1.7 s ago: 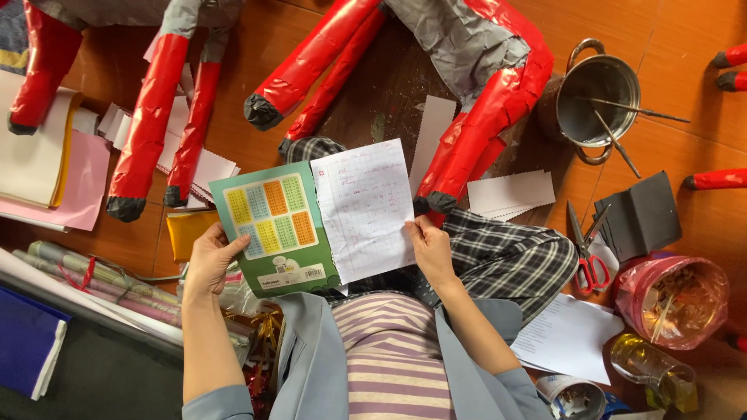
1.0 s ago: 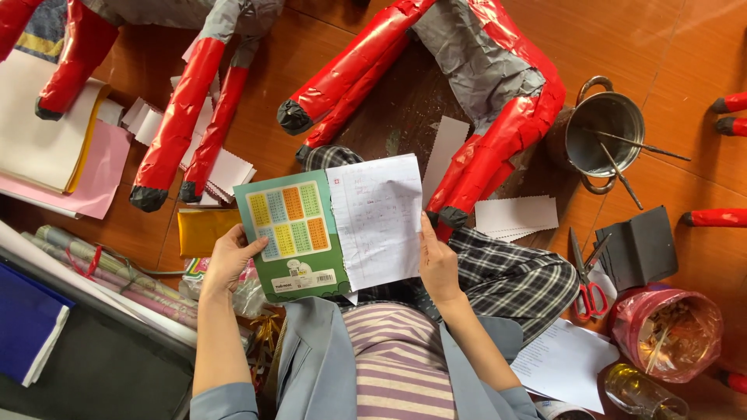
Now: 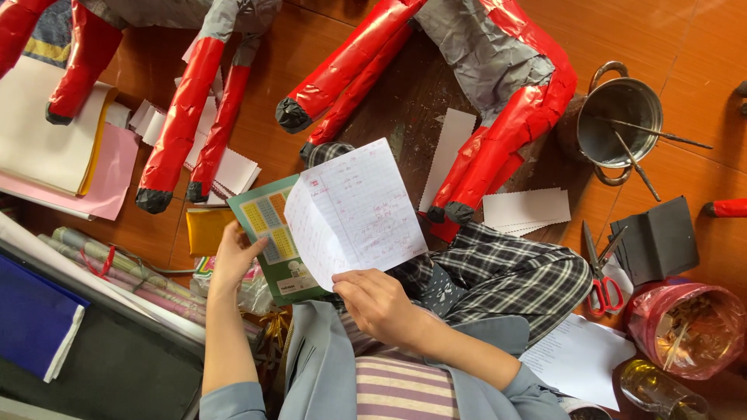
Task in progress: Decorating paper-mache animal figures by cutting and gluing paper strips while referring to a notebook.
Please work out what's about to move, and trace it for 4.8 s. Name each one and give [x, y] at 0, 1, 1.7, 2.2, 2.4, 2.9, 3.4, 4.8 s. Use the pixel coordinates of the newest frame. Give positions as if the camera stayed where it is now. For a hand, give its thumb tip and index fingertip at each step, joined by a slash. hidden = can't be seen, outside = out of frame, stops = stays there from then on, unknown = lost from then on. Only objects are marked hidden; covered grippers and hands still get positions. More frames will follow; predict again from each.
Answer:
green-covered notebook: [321, 228] [308, 222] [317, 241] [310, 248] [314, 244] [334, 234] [337, 230] [339, 230]
left hand: [269, 241]/[244, 220] [292, 211]/[291, 195] [291, 225]/[238, 173] [285, 236]/[283, 204] [291, 232]/[284, 227] [255, 219]/[262, 224] [248, 221]/[257, 225] [247, 222]/[251, 225]
right hand: [339, 289]/[332, 288] [377, 235]/[372, 233] [365, 255]/[389, 276] [330, 264]/[343, 261] [352, 247]/[362, 252] [406, 226]/[405, 222] [418, 218]/[417, 223] [418, 220]/[416, 226]

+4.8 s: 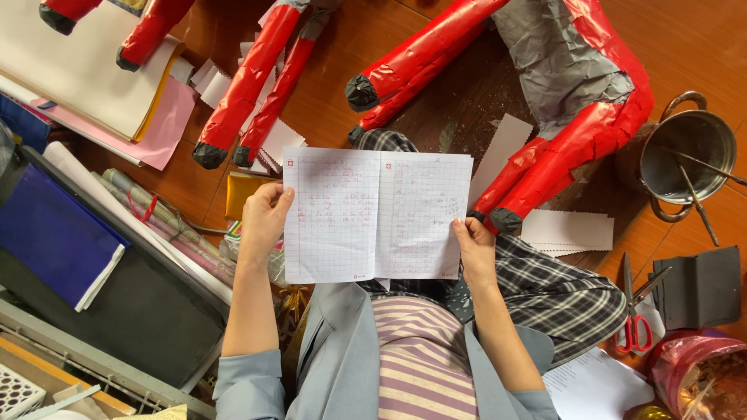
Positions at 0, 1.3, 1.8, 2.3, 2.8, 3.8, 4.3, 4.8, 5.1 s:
green-covered notebook: [377, 215] [378, 215] [378, 215] [378, 216] [378, 215] [381, 214] [383, 213] [347, 219] [321, 210]
left hand: [291, 191]/[294, 194] [290, 190]/[295, 195] [291, 192]/[296, 196] [296, 193]/[290, 197] [290, 193]/[289, 194] [291, 189]/[288, 188] [302, 195]/[285, 174] [321, 218]/[330, 201] [267, 166]/[285, 154]
right hand: [456, 219]/[453, 225] [457, 220]/[456, 229] [458, 220]/[456, 229] [459, 221]/[456, 228] [459, 219]/[458, 228] [461, 212]/[467, 232] [456, 220]/[458, 235] [378, 230]/[371, 234] [443, 221]/[440, 211]

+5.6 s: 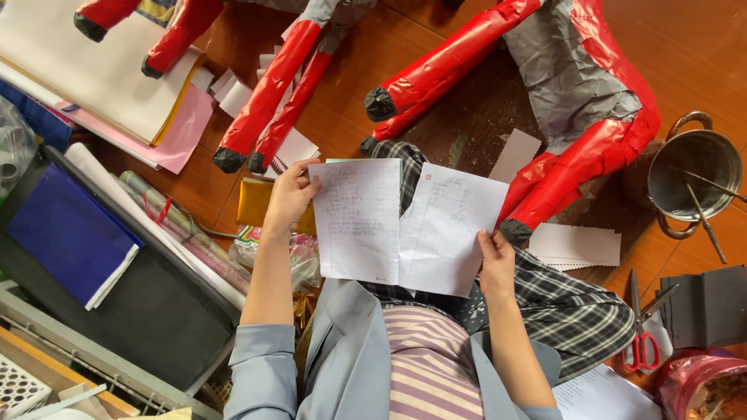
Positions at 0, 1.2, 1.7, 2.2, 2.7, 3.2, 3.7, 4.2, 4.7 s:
green-covered notebook: [356, 220] [369, 219] [370, 217] [364, 210] [363, 209] [315, 200] [273, 205] [259, 219] [247, 226]
white notebook sheet: [452, 231] [462, 231] [468, 228] [468, 228] [465, 226] [474, 234] [470, 232] [473, 230] [475, 228]
left hand: [322, 186]/[319, 158] [340, 197]/[336, 190] [336, 193]/[334, 193] [325, 191]/[323, 192] [322, 189]/[320, 191] [280, 186]/[275, 185] [239, 212]/[235, 211] [237, 234]/[225, 226] [225, 246]/[205, 237]
right hand: [482, 231]/[482, 240] [489, 234]/[492, 225] [497, 236]/[501, 226] [495, 241]/[500, 234] [492, 238]/[492, 244] [508, 246]/[506, 249] [500, 243]/[503, 239] [503, 245]/[504, 241] [502, 239]/[501, 247]

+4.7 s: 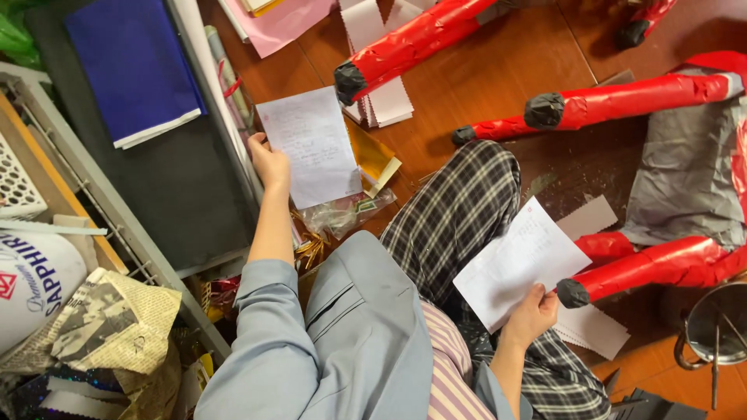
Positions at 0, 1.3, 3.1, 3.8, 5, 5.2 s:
white notebook sheet: [521, 265] [508, 314] [502, 371] [556, 342] [530, 318] [521, 322]
left hand: [276, 154]/[263, 135] [534, 290]/[528, 266] [522, 297]/[545, 304] [542, 341]/[556, 325] [532, 318]/[559, 302] [511, 303]/[538, 305]
right hand: [542, 288]/[537, 294] [534, 327]/[527, 334] [560, 383]/[552, 382] [560, 363]/[595, 343] [534, 318]/[545, 320] [531, 327]/[541, 329]

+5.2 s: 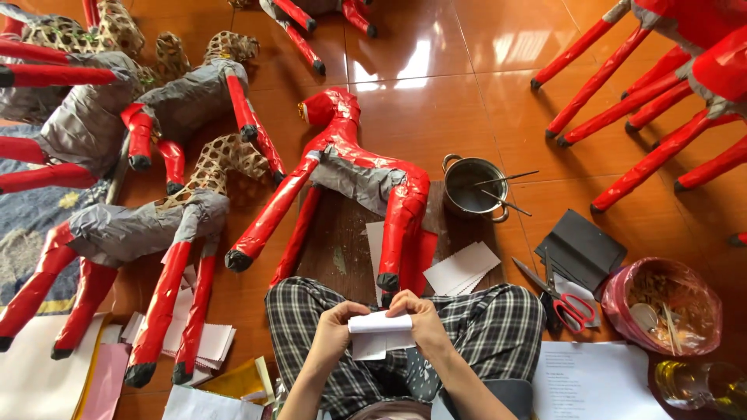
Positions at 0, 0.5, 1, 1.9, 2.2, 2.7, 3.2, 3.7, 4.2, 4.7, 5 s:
white notebook sheet: [381, 330] [370, 317] [366, 326] [320, 282] [317, 285] [392, 285] hidden hidden hidden hidden hidden
red paper-mache horse with red head and gold muzzle: [362, 175] [362, 175] [362, 175] [358, 167] [358, 183] [358, 218] [354, 218] [371, 221] [364, 213] [354, 207] [347, 167]
left hand: [361, 331]/[369, 312] [367, 325]/[357, 292] [358, 336]/[366, 317] [319, 295]/[313, 280] [315, 299]/[310, 287] [382, 288]/[384, 280] [402, 286]/[397, 287] [413, 291]/[410, 293] [394, 272]/[390, 268] [319, 286]/[320, 280] [312, 276]/[310, 279]
right hand: [394, 323]/[389, 318] [397, 302]/[386, 287] [380, 324]/[372, 326] [370, 259]/[378, 236] [452, 276]/[461, 252] [461, 308]/[468, 285] [465, 307]/[470, 283] [463, 307]/[474, 284] [479, 313]/[487, 287] [452, 295]/[452, 286] [392, 239]/[410, 229]

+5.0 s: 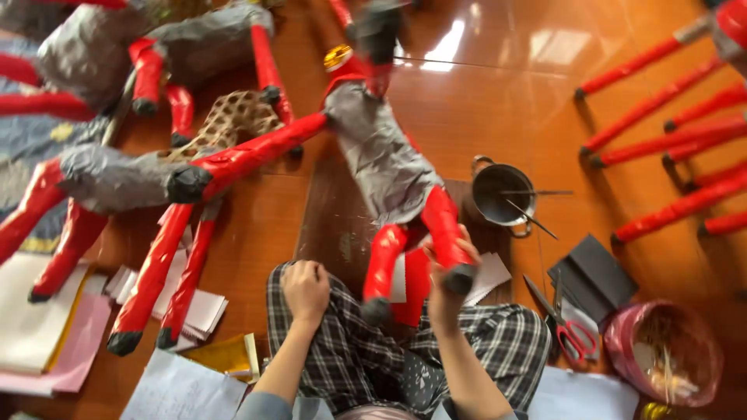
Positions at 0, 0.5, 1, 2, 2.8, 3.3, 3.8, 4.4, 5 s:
red paper-mache horse with red head and gold muzzle: [379, 157] [346, 114] stops
white paper strip with zigzag edge: [488, 275] [488, 275] [472, 273] [391, 253] [389, 257] [391, 256] [391, 256] [395, 264] [396, 264]
thin glue brush: [532, 219] [532, 219] [532, 219] [532, 219] [473, 219] [406, 252] [412, 280] [427, 292] [406, 254]
left hand: [320, 266]/[318, 269] [321, 262]/[318, 270] [328, 268]/[324, 278] [391, 267]/[386, 267] [381, 263]/[381, 266] [385, 263]/[377, 265] [386, 262]/[383, 266] [381, 275]/[377, 281] [386, 271]/[379, 277]
right hand: [429, 253]/[449, 243] [333, 238]/[336, 196] [434, 292]/[447, 276] [461, 242]/[461, 243] [473, 239]/[470, 233] [424, 277]/[416, 262] [432, 308]/[424, 296] [441, 334]/[435, 305] [420, 289]/[414, 267]

